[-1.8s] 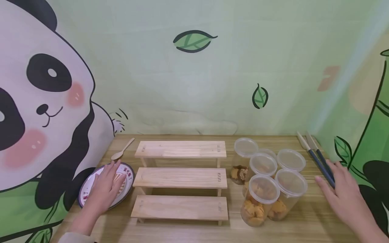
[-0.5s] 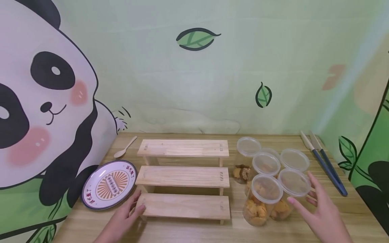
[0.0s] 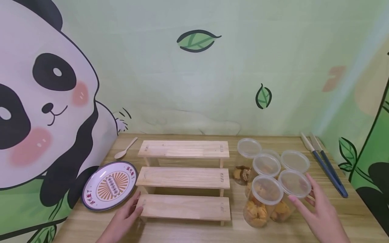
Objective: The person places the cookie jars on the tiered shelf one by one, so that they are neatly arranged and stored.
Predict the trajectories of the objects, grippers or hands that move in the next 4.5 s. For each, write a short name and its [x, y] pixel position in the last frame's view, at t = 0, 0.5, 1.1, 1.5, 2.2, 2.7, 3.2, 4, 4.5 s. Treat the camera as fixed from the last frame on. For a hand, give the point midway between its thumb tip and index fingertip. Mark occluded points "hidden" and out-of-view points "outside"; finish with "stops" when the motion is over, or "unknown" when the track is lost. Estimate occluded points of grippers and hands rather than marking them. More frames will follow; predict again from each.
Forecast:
clear lidded cookie jar: [288, 196] [289, 198] [305, 197] [310, 193] [309, 162] [296, 139] [261, 128] [211, 120] [186, 119]
right hand: [287, 177] [287, 180] [307, 179] [310, 173] [309, 142] [298, 121] [266, 107] [213, 97] [186, 97]

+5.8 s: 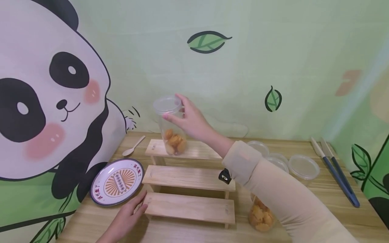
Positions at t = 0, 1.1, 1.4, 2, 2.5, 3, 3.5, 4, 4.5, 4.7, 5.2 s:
clear lidded cookie jar: [266, 210] [266, 210] [266, 210] [266, 210] [266, 210] [266, 210] [269, 205] [269, 206] [273, 209] [274, 211] [276, 201]
right hand: [170, 105] [199, 91] [223, 108] [259, 161] [268, 176] [272, 186] [268, 186] [266, 188] [269, 189] [269, 189] [271, 181]

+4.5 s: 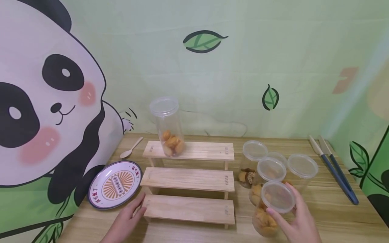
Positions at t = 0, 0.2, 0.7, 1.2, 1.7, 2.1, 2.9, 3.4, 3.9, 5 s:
clear lidded cookie jar: [272, 209] [273, 211] [275, 202] [269, 185] [257, 173] [244, 161] [217, 136] [212, 129] [209, 127] [208, 127]
right hand: [268, 189] [268, 189] [270, 181] [264, 166] [253, 154] [241, 141] [214, 115] [209, 108] [206, 106] [225, 96]

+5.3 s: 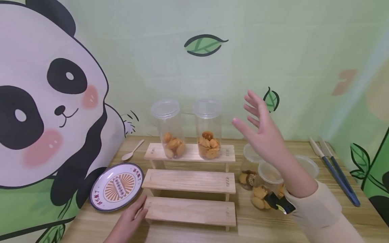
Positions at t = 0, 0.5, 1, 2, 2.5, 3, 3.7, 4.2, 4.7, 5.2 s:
clear lidded cookie jar: [297, 177] [297, 177] [297, 177] [297, 177] [296, 181] [297, 183] [307, 189] [301, 200] [279, 196] [247, 191]
right hand: [235, 105] [267, 128] [287, 147] [296, 162] [294, 161] [295, 162] [301, 166] [293, 177] [271, 175] [246, 173]

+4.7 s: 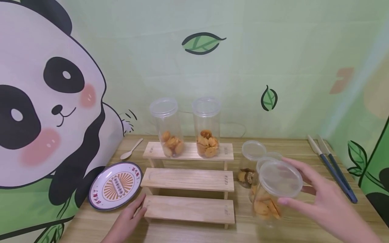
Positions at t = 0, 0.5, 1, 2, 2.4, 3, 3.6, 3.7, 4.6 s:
clear lidded cookie jar: [274, 193] [245, 189] [220, 183] [179, 167] [173, 162] [170, 160] stops
right hand: [269, 173] [244, 171] [220, 166] [182, 151] [173, 144] [168, 142] [166, 140] [166, 140] [174, 144]

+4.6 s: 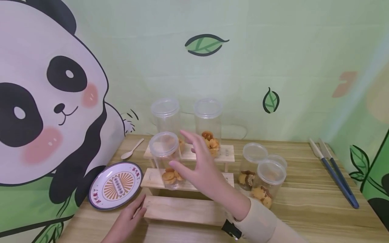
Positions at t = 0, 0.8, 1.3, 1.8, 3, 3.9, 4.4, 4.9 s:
clear lidded cookie jar: [267, 184] [267, 184] [267, 184] [267, 184] [266, 185] [268, 176] [258, 169] [236, 166]
right hand: [175, 144] [216, 156] [252, 153] [269, 159] [264, 169] [268, 160] [259, 153] [236, 149]

